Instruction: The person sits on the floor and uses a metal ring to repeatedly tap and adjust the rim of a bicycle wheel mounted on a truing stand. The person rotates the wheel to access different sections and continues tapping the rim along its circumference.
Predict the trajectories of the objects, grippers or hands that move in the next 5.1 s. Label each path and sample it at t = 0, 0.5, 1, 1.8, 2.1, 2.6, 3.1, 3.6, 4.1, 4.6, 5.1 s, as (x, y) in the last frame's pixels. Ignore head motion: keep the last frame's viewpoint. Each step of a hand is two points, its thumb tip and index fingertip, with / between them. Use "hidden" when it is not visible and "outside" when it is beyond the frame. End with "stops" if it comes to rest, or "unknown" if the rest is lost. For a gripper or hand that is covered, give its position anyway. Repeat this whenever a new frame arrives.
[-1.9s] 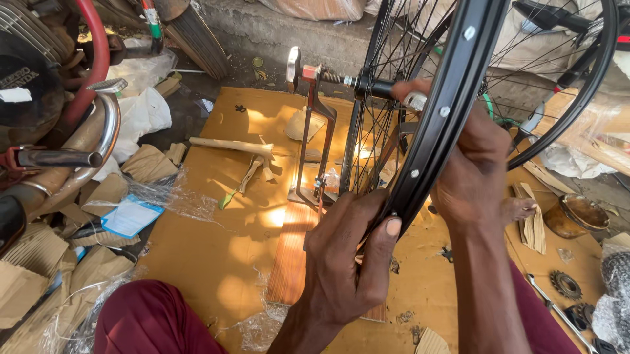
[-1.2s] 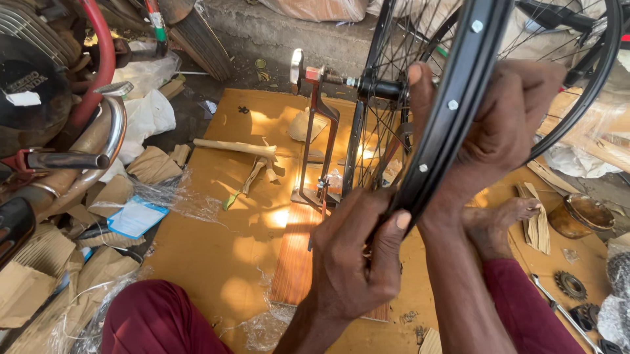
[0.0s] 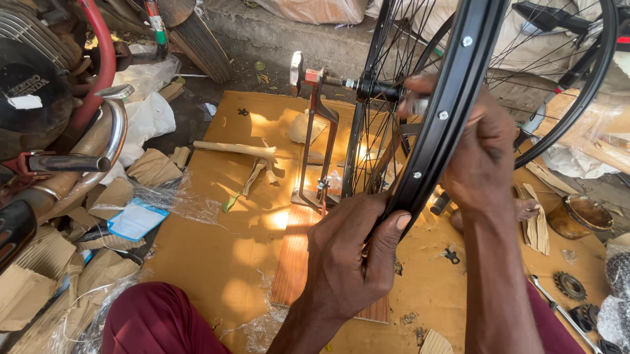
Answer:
black spoked bicycle wheel: (433, 110) (433, 112) (434, 109) (432, 117) (435, 116) (431, 116) (418, 156) (404, 187) (380, 191) (382, 189) (402, 188)
small metal ring (spoke key): (420, 106) hidden hidden hidden hidden hidden (490, 143) (403, 286) (352, 316) (345, 323) (345, 324)
left hand: (402, 213)/(397, 208) (402, 205)/(394, 211) (402, 208)/(392, 215) (400, 208)/(390, 218) (402, 209)/(390, 219) (400, 210)/(388, 222) (381, 228)/(377, 225) (311, 205)/(326, 211) (395, 235)/(349, 222) (406, 227)/(357, 224) (311, 204)/(306, 233)
right hand: (460, 104)/(430, 100) (407, 74)/(458, 110) (407, 141)/(455, 137) (457, 105)/(435, 108) (398, 100)/(448, 121) (414, 124)/(447, 137) (462, 157)/(481, 162) (394, 293)/(401, 296) (346, 326)/(355, 327) (340, 330)/(346, 330) (341, 334)/(346, 329)

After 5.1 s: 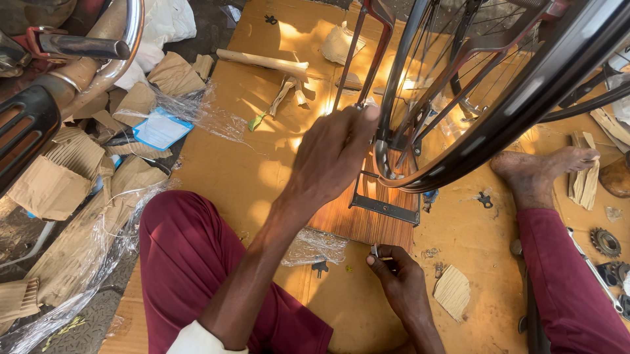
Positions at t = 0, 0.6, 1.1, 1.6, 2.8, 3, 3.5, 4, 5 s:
black spoked bicycle wheel: (502, 93) (490, 88) (533, 48) (538, 49) (562, 31) (574, 24) (589, 22) (507, 55) (563, 30)
small metal ring (spoke key): (375, 251) (371, 252) (372, 250) (372, 251) (370, 254) (372, 252) (393, 247) (506, 182) outside
left hand: (374, 108)/(357, 148) (364, 89)/(368, 129) (565, 105)/(459, 101) (570, 98)/(469, 111) (568, 98)/(467, 120) (565, 97)/(481, 117) (529, 100)/(478, 118) (393, 204)/(405, 182) (447, 182)/(440, 179)
right hand: (371, 259)/(375, 255) (366, 259)/(371, 255) (368, 259)/(372, 255) (367, 258)/(371, 255) (366, 261)/(370, 256) (368, 261)/(372, 258) (390, 254)/(395, 249) (483, 199)/(531, 170) outside

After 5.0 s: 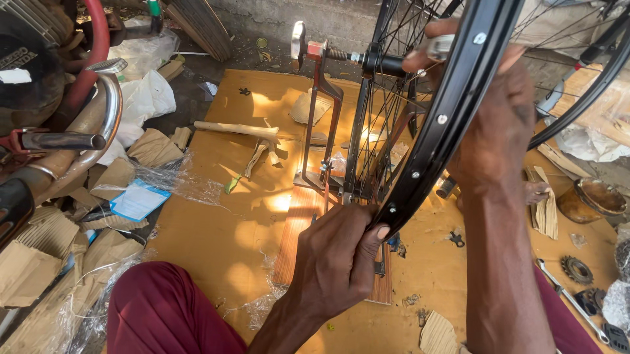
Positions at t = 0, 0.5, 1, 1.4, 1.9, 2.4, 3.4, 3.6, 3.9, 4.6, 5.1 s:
black spoked bicycle wheel: (438, 108) (454, 81) (453, 84) (450, 87) (455, 82) (451, 89) (462, 81) (459, 88) (461, 81) (457, 89) (460, 89)
small metal ring (spoke key): (441, 47) hidden hidden hidden (457, 38) (455, 48) (452, 68) (452, 65) (453, 61) (455, 53) (461, 46)
left hand: (381, 225)/(376, 223) (385, 218)/(379, 225) (392, 214)/(381, 224) (399, 210)/(392, 195) (403, 199)/(393, 207) (400, 203)/(392, 209) (409, 201)/(396, 213) (408, 199)/(398, 212) (408, 200)/(394, 215) (405, 204)/(392, 215) (419, 193)/(406, 201)
right hand: (480, 55)/(450, 48) (429, 18)/(489, 51) (460, 54)/(495, 40) (466, 61)/(493, 40) (458, 34)/(478, 12) (432, 56)/(487, 59) (508, 40)/(460, 39) (463, 61)/(478, 48) (451, 48)/(499, 46) (450, 88)/(437, 58) (459, 52)/(478, 13)

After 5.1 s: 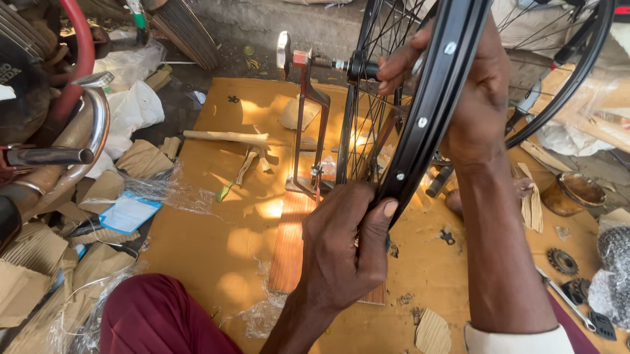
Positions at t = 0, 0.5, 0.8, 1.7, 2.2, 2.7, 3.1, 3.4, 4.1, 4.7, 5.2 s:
black spoked bicycle wheel: (421, 103) (419, 105) (421, 96) (424, 97) (426, 94) (422, 96) (422, 89) (432, 91) (431, 89) (426, 91) (428, 95)
small metal ring (spoke key): (418, 67) (410, 75) (413, 67) (418, 62) (421, 60) (425, 44) (428, 31) (428, 37) (426, 48) hidden hidden
left hand: (390, 198)/(380, 206) (384, 203)/(384, 180) (386, 195)/(385, 177) (393, 196)/(393, 183) (398, 187)/(397, 175) (393, 187)/(394, 175) (391, 188)/(392, 176) (405, 178)/(391, 144) (397, 192)/(392, 197) (396, 193)/(390, 199) (405, 184)/(397, 177)
right hand: (417, 72)/(430, 38) (438, 75)/(429, 65) (440, 75)/(443, 58) (396, 78)/(440, 88) (482, 40)/(427, 43) (437, 36)/(457, 50) (411, 79)/(453, 72) (434, 49)/(489, 28) (445, 30)/(430, 19) (423, 45)/(461, 63) (421, 62)/(455, 66)

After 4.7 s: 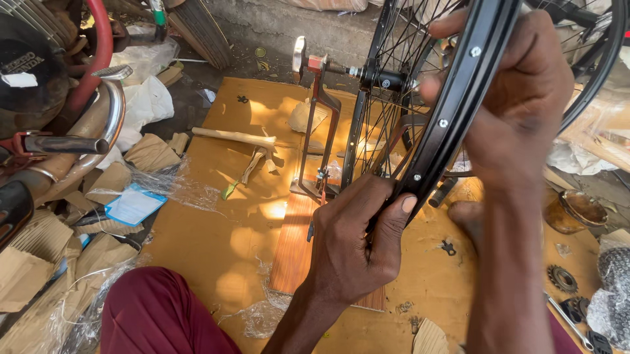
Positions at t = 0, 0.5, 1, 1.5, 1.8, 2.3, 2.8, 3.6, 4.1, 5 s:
black spoked bicycle wheel: (441, 103) (443, 107) (439, 107) (439, 105) (440, 106) (444, 112) (441, 105) (441, 106) (440, 104) (432, 117)
small metal ring (spoke key): hidden hidden (433, 82) (439, 65) (442, 56) (431, 90) hidden hidden (429, 81) (437, 75)
left hand: (407, 197)/(401, 202) (417, 189)/(409, 182) (406, 197)/(404, 190) (408, 186)/(406, 182) (409, 191)/(407, 187) (419, 191)/(408, 167) (413, 191)/(406, 187) (412, 190)/(404, 186) (409, 197)/(400, 194) (406, 195)/(395, 203)
right hand: (439, 60)/(474, 78) (438, 76)/(470, 82) (476, 83)/(437, 72) (420, 63)/(474, 63) (424, 61)/(461, 65) (442, 99)/(447, 86) (433, 88)/(454, 82) (423, 103)/(468, 104) (459, 88)/(437, 78) (417, 113)/(458, 105)

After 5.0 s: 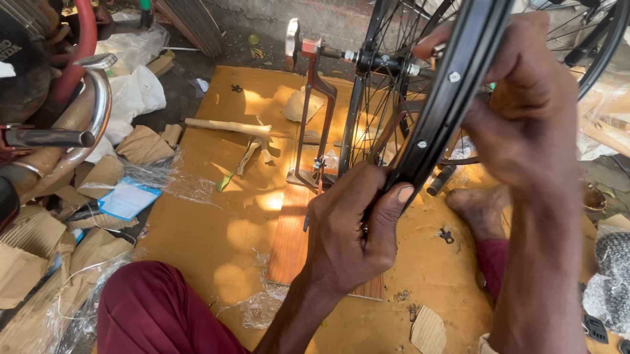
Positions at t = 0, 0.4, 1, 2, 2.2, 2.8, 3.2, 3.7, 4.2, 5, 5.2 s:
black spoked bicycle wheel: (433, 98) (420, 133) (401, 168) (387, 173) (390, 166) (391, 164) (391, 163) (392, 160) (395, 159) (396, 155) (402, 150)
small metal ring (spoke key): (439, 51) (401, 197) (380, 278) (333, 311) (332, 312) stops
left hand: (406, 183)/(394, 192) (399, 199)/(388, 201) (303, 189)/(318, 194) (399, 220)/(355, 210) (404, 213)/(360, 205) (405, 211)/(357, 210) (400, 210)/(357, 209) (398, 208)/(361, 209) (401, 206)/(362, 212) (408, 200)/(356, 204) (413, 195)/(359, 203)
right hand: (417, 94)/(462, 85) (436, 99)/(462, 105) (372, 287)/(383, 286) (329, 325)/(335, 318) stops

